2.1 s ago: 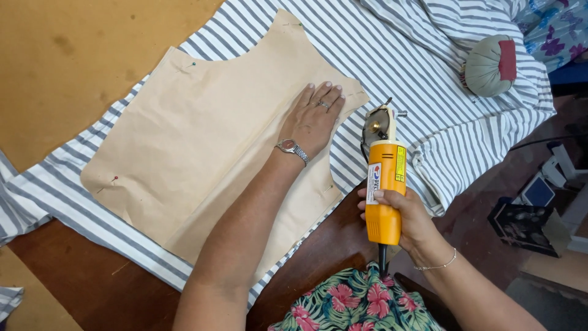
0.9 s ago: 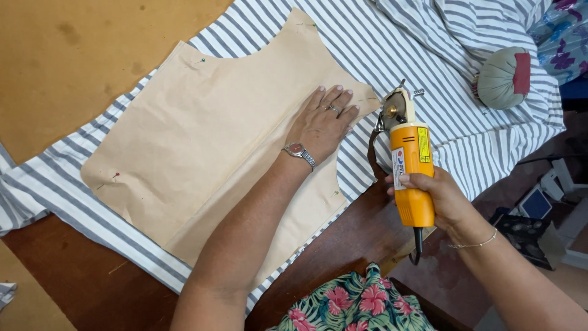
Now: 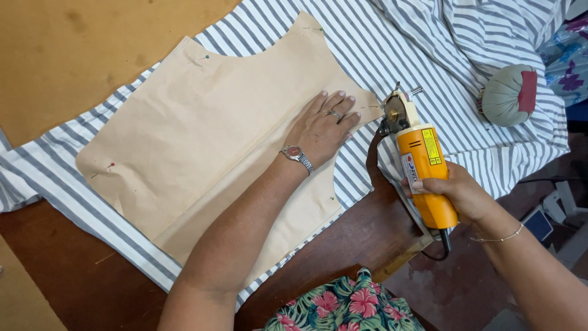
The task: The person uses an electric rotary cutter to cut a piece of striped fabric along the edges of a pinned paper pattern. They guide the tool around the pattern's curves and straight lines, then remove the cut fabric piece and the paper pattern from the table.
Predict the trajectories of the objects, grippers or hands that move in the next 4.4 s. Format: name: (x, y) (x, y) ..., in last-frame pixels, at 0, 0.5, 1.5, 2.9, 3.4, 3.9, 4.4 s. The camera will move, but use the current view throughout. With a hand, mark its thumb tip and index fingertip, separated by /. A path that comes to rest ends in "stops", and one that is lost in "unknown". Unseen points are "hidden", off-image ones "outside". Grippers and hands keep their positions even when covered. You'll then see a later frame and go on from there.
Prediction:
yellow electric rotary cutter: (421, 161) (419, 153) (425, 128) (420, 106) (412, 100) (401, 93) (390, 85)
left hand: (350, 130)/(357, 118) (350, 131)/(356, 119) (345, 126)/(350, 115) (350, 139)/(338, 87) (349, 132)/(331, 86) (328, 110)/(321, 82) (329, 110)/(317, 72)
right hand: (416, 186)/(409, 169) (415, 179)/(409, 167) (429, 158)/(424, 144) (435, 135)/(429, 122) (426, 130)/(414, 114) (413, 124)/(406, 109) (397, 115)/(390, 106)

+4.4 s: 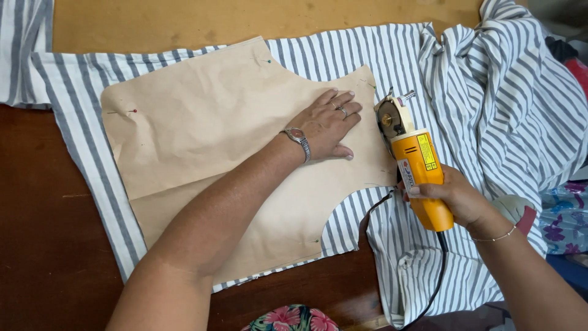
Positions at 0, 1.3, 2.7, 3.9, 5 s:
yellow electric rotary cutter: (415, 163) (403, 135) (494, 174) (378, 326) (347, 290)
paper pattern pinned to striped fabric: (248, 161) (248, 161) (250, 172) (151, 174) (135, 172)
left hand: (351, 157)/(356, 120) (352, 157)/(358, 116) (249, 273)/(251, 267) (314, 228)/(326, 209) (308, 223)/(316, 205)
right hand: (412, 191)/(407, 180) (392, 152)/(387, 143) (516, 205)/(451, 167) outside (326, 323)/(338, 301)

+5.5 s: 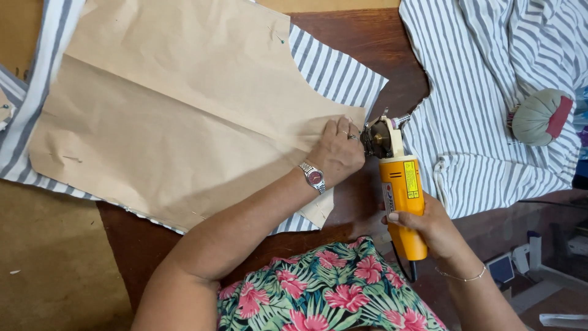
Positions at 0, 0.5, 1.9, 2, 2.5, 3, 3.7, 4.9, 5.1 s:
yellow electric rotary cutter: (400, 188) (393, 191) (391, 162) (391, 157) (419, 77) (468, 176) (472, 224) (385, 309) (377, 307)
paper pattern pinned to striped fabric: (191, 107) (191, 107) (191, 107) (191, 107) (191, 107) (209, 108) (275, 128) (264, 111) (263, 111)
curved striped fabric scrap: (292, 224) (292, 224) (292, 224) (292, 224) (292, 224) (254, 223) (281, 235) (239, 208) (239, 208)
left hand: (353, 140)/(351, 139) (353, 131)/(353, 139) (354, 128)/(354, 138) (353, 130)/(353, 138) (354, 133)/(354, 141) (301, 267)/(304, 229) (276, 266)/(280, 258) (292, 228)/(297, 232) (283, 227)/(288, 241)
right hand: (384, 216)/(392, 202) (377, 217)/(383, 203) (374, 185)/(379, 172) (374, 179)/(379, 168) (413, 94)/(402, 89) (472, 206)/(440, 173) (478, 258)/(446, 219) outside/(378, 316) outside/(374, 316)

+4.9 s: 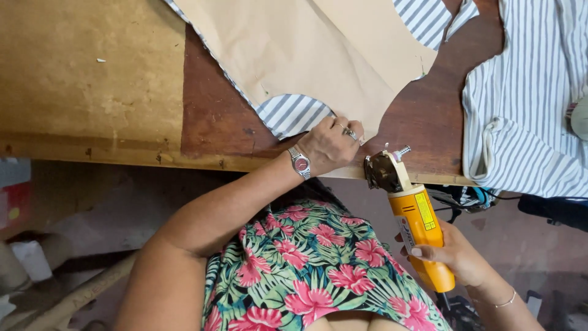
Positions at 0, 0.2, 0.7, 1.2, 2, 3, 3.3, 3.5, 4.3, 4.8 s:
yellow electric rotary cutter: (414, 221) (407, 218) (404, 208) (400, 202) (386, 187) (371, 172) (367, 167) (359, 162) (354, 154) (368, 164)
paper pattern pinned to striped fabric: (317, 41) (294, 48) stops
curved striped fabric scrap: (294, 114) (294, 114) (294, 114) (294, 114) (286, 115) (275, 119) (277, 120) (273, 122) (274, 129) (288, 137)
left hand: (346, 127)/(348, 133) (338, 125)/(339, 141) (331, 130)/(333, 130) (323, 141)/(327, 136) (306, 143)/(311, 139) (303, 149)/(303, 139) (299, 153)/(299, 141) (292, 155)/(295, 149) (288, 167)/(291, 169) (297, 185)/(298, 188)
right hand: (414, 250)/(404, 231) (407, 246)/(401, 230) (404, 240)/(400, 218) (399, 234)/(397, 211) (384, 220)/(385, 199) (370, 205)/(373, 184) (366, 201)/(365, 178) (354, 198)/(363, 179) (353, 197)/(359, 170) (359, 212)/(369, 179)

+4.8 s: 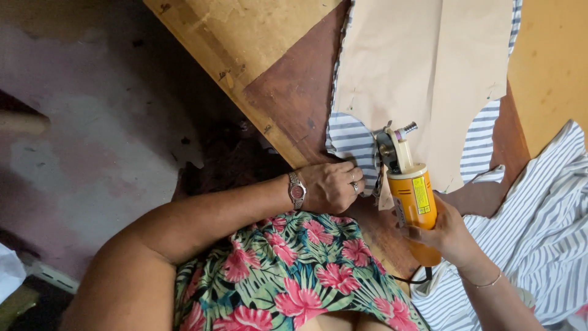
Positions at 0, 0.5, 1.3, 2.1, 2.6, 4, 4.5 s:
yellow electric rotary cutter: (412, 196) (397, 195) (380, 179) (348, 162) (412, 214) (412, 252) (412, 248)
curved striped fabric scrap: (352, 143) (339, 149) (327, 151) (329, 151) (328, 147) (221, 62) (221, 62)
left hand: (362, 189)/(354, 192) (342, 196)/(332, 201) (324, 200)/(317, 204) (320, 201)/(314, 205) (293, 188)/(288, 188) (338, 127)/(355, 84) (355, 125)/(370, 94)
right hand: (394, 234)/(400, 210) (387, 231)/(393, 203) (377, 217)/(378, 188) (351, 206)/(353, 175) (413, 255)/(400, 226) (411, 279)/(398, 256) (412, 276)/(399, 257)

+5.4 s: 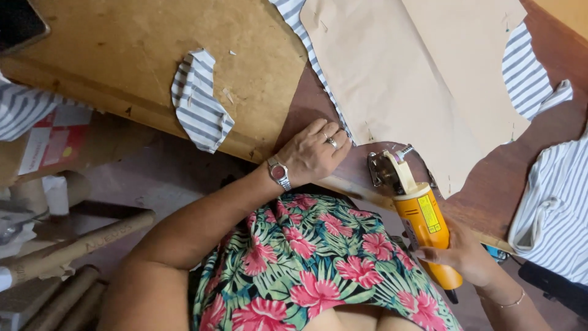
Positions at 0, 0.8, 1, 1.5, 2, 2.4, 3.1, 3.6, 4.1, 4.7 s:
yellow electric rotary cutter: (421, 219) (419, 215) (424, 216) (419, 211) (409, 199) (402, 192) (397, 189) (397, 188) (394, 185) (387, 176)
left hand: (346, 136)/(346, 141) (342, 143)/(351, 138) (346, 143)/(353, 137) (345, 143)/(350, 133) (341, 147)/(342, 138) (334, 144)/(333, 145) (334, 138)/(335, 142) (339, 142)/(333, 156) (339, 145)/(332, 157) (332, 148)/(328, 160)
right hand: (418, 255)/(413, 228) (419, 248)/(414, 221) (424, 246)/(417, 220) (419, 246)/(412, 216) (407, 236)/(402, 206) (399, 229)/(395, 200) (394, 225)/(392, 198) (394, 224)/(391, 197) (391, 222)/(388, 191) (381, 213)/(379, 183)

